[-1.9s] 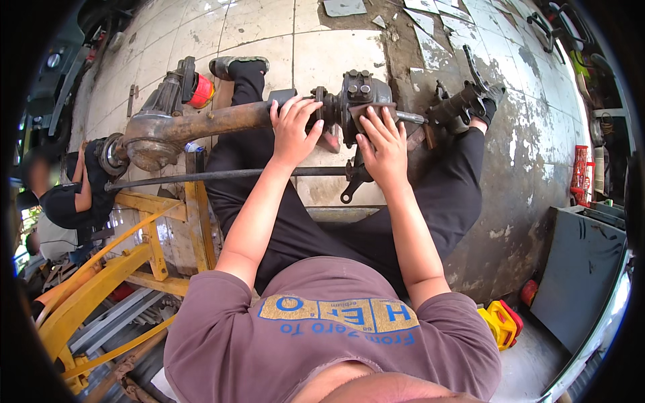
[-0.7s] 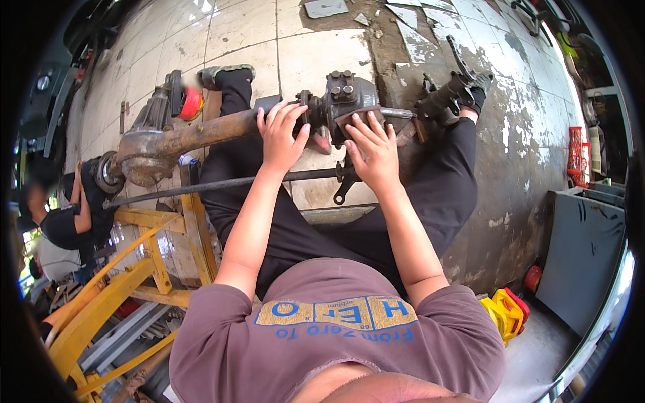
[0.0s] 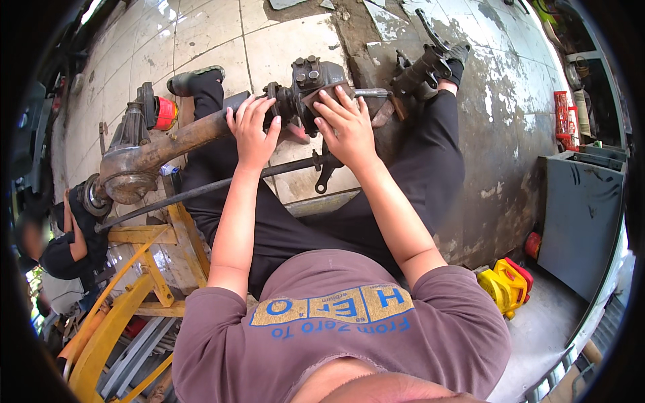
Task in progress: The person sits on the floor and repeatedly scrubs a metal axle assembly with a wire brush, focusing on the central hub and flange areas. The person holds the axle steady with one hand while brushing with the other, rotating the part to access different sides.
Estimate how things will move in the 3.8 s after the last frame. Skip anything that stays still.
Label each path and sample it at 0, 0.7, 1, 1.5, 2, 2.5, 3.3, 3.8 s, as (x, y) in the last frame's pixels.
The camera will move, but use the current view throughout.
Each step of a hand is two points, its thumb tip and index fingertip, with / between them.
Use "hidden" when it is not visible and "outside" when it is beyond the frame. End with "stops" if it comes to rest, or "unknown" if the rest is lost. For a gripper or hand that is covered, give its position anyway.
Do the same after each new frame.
brown sandpaper piece: (329, 98) (332, 106) (333, 104) (333, 106) (332, 98) (331, 95) (334, 100) (336, 111)
right hand: (318, 122)/(316, 106) (323, 126)/(322, 116) (323, 127)/(323, 118) (326, 127)/(322, 114) (322, 121)/(320, 107) (320, 120)/(319, 101) (324, 123)/(323, 107) (327, 129)/(325, 115)

